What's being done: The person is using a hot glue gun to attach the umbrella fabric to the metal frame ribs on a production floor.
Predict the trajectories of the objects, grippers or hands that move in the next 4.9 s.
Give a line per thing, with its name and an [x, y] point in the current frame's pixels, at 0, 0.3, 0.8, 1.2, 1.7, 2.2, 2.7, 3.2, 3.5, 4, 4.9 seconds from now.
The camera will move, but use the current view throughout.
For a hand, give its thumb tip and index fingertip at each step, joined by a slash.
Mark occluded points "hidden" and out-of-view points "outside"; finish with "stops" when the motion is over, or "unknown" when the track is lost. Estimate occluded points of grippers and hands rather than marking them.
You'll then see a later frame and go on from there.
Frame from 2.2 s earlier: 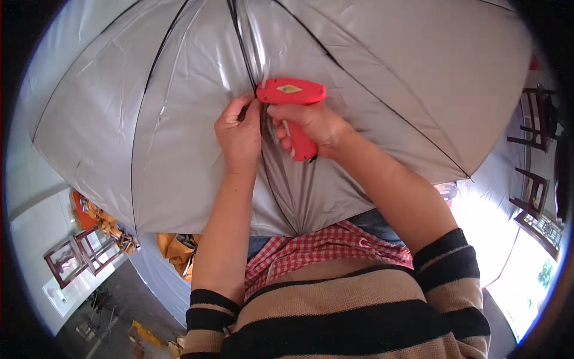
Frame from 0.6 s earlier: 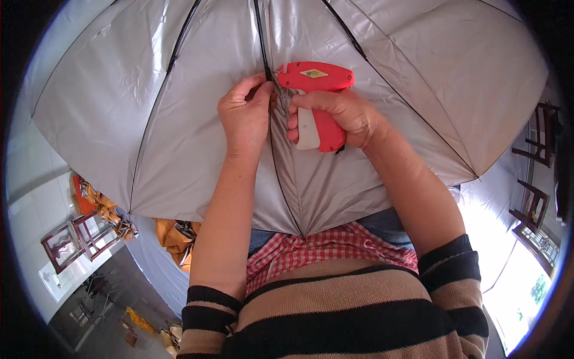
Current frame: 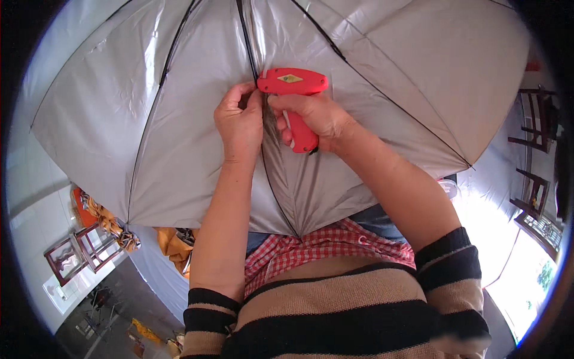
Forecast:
red tagging gun with yellow label: [294, 97] [338, 82] [294, 101] [297, 106] [294, 105] [298, 101] [304, 101] [299, 104] stops
brown umbrella with silver lining: [274, 76] [260, 82] [262, 80] [262, 85] [267, 85] [276, 74] [266, 81] [266, 80] [266, 82] [279, 63] [263, 78]
left hand: [257, 89]/[256, 84] [180, 83]/[173, 80] [247, 95]/[240, 92] [250, 97]/[248, 91] [253, 96]/[253, 93] [232, 94]/[232, 92] [250, 91]/[239, 86] [256, 91]/[255, 86] [257, 89]/[257, 85] [256, 90]/[257, 86] [249, 91]/[242, 87]
right hand: [274, 96]/[273, 109] [311, 83]/[305, 98] [272, 101]/[270, 102] [277, 110]/[275, 113] [276, 108]/[270, 119] [280, 101]/[277, 110] [283, 105]/[279, 109] [279, 106]/[277, 112] [281, 104]/[277, 114] [273, 99]/[271, 109] [274, 104]/[273, 107]

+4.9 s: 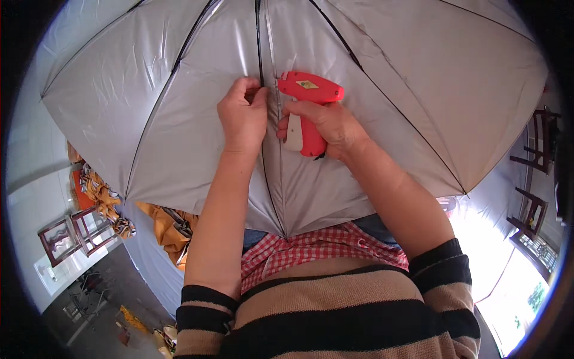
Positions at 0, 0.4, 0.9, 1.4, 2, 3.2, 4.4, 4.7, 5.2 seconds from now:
red tagging gun with yellow label: [308, 102] [308, 103] [303, 103] [320, 119] [311, 107] [346, 82] [302, 102] [299, 103] [319, 121]
brown umbrella with silver lining: [278, 76] [277, 79] [291, 65] [279, 68] [280, 78] [284, 75] [277, 76] [283, 65] [284, 69]
left hand: [262, 87]/[256, 83] [264, 90]/[262, 85] [266, 89]/[266, 85] [258, 85]/[241, 77] [269, 87]/[267, 83] [202, 76]/[201, 75] [262, 90]/[262, 85] [263, 90]/[264, 85] [245, 79]/[232, 75]
right hand: [287, 102]/[285, 106] [289, 105]/[285, 113] [282, 101]/[280, 109] [304, 118]/[299, 124] [293, 108]/[289, 106] [319, 89]/[311, 96] [284, 104]/[279, 112] [278, 103]/[278, 110] [302, 117]/[296, 121]

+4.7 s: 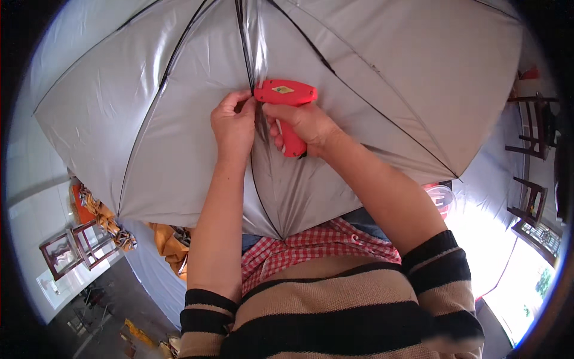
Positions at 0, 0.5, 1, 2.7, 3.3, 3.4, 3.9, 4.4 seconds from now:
red tagging gun with yellow label: [287, 107] [307, 123] [302, 112] [321, 120] [469, 269] [447, 277] hidden hidden
brown umbrella with silver lining: [271, 72] [272, 75] [267, 86] [268, 73] outside outside outside outside
left hand: [253, 97]/[254, 92] [235, 87]/[223, 84] [254, 99]/[250, 94] [273, 126]/[264, 97] [274, 112]/[280, 92] [261, 106]/[266, 88] [285, 125]/[286, 112] [296, 129]/[295, 122]
right hand: [267, 108]/[267, 115] [290, 120]/[286, 125] [283, 113]/[281, 115] [307, 123]/[298, 128] [464, 260]/[463, 256] [441, 267]/[440, 269] [436, 227]/[437, 225] unknown

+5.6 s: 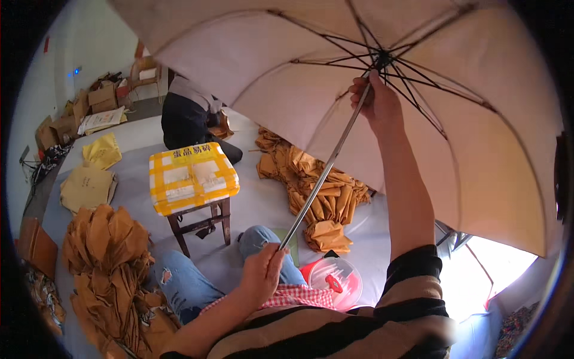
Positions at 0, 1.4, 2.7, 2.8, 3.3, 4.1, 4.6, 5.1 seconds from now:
brown umbrella with silver lining: [381, 60] [299, 154] [319, 163] [343, 133] hidden hidden hidden hidden
brown umbrella with silver lining: hidden hidden hidden hidden [148, 343] [116, 328] [97, 220] [144, 157]
left hand: [282, 252]/[286, 251] [230, 226]/[231, 218] [153, 311]/[147, 308] [152, 338]/[146, 335] [172, 342]/[155, 338] [94, 325]/[93, 326] unknown
right hand: [374, 74]/[358, 82] [355, 197]/[348, 198] [352, 169]/[349, 168] [357, 150]/[355, 148] [270, 217]/[264, 214] [257, 229]/[254, 230] [173, 232]/[171, 230] [204, 185]/[202, 192]

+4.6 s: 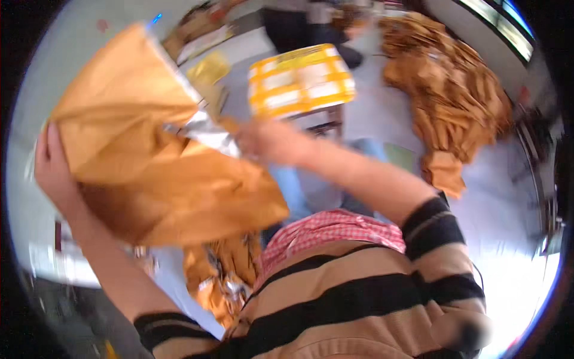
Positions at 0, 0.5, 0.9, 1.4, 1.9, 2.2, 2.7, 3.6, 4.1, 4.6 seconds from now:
brown umbrella with silver lining: [161, 153] [214, 78] [307, 4] outside outside hidden [305, 15] [312, 75] [308, 70] [318, 70]
left hand: [53, 124]/[52, 121] [53, 63]/[61, 43] [303, 84]/[316, 100] [366, 133]/[363, 139] [373, 128]/[383, 150] [368, 232]/[363, 237] [333, 155]/[326, 135] [333, 216]/[335, 201] [262, 205]/[260, 201] [313, 206]/[323, 182]
right hand: [258, 148]/[257, 145] [296, 96]/[296, 104] [304, 58]/[299, 76] [360, 0]/[339, 16] outside unknown

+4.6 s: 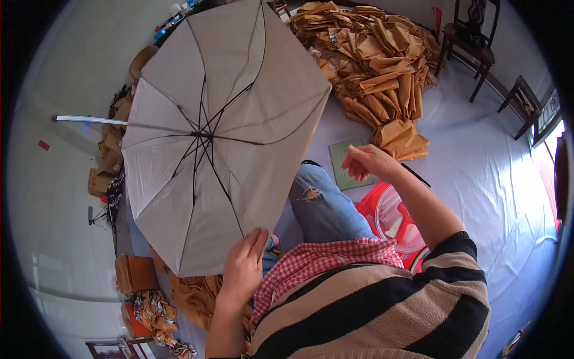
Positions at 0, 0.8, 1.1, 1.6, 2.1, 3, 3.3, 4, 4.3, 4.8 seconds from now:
red tagging gun with white label: [406, 218] [406, 218] [405, 219] [407, 220] [423, 216] [238, 171] [241, 156] [244, 171] [244, 173] [234, 156]
brown umbrella with silver lining: [205, 136] [206, 138] [208, 137] [212, 139] [214, 137] [210, 157] [207, 155] [213, 159] [210, 154] [210, 149]
left hand: [267, 257]/[264, 233] [283, 269]/[278, 244] [283, 267]/[279, 241] [282, 267]/[279, 244] [278, 269]/[276, 245] [250, 238]/[240, 223] [229, 190]/[222, 187] [201, 206]/[193, 199] [216, 189]/[209, 185] [225, 182]/[223, 180]
right hand: [350, 146]/[348, 166] [399, 192]/[405, 196] [404, 229]/[416, 222] [393, 230]/[406, 215] [414, 232]/[430, 222] [246, 184]/[246, 183] [250, 174]/[250, 166] [243, 181]/[245, 186] [242, 181]/[243, 188] [234, 160]/[231, 170]

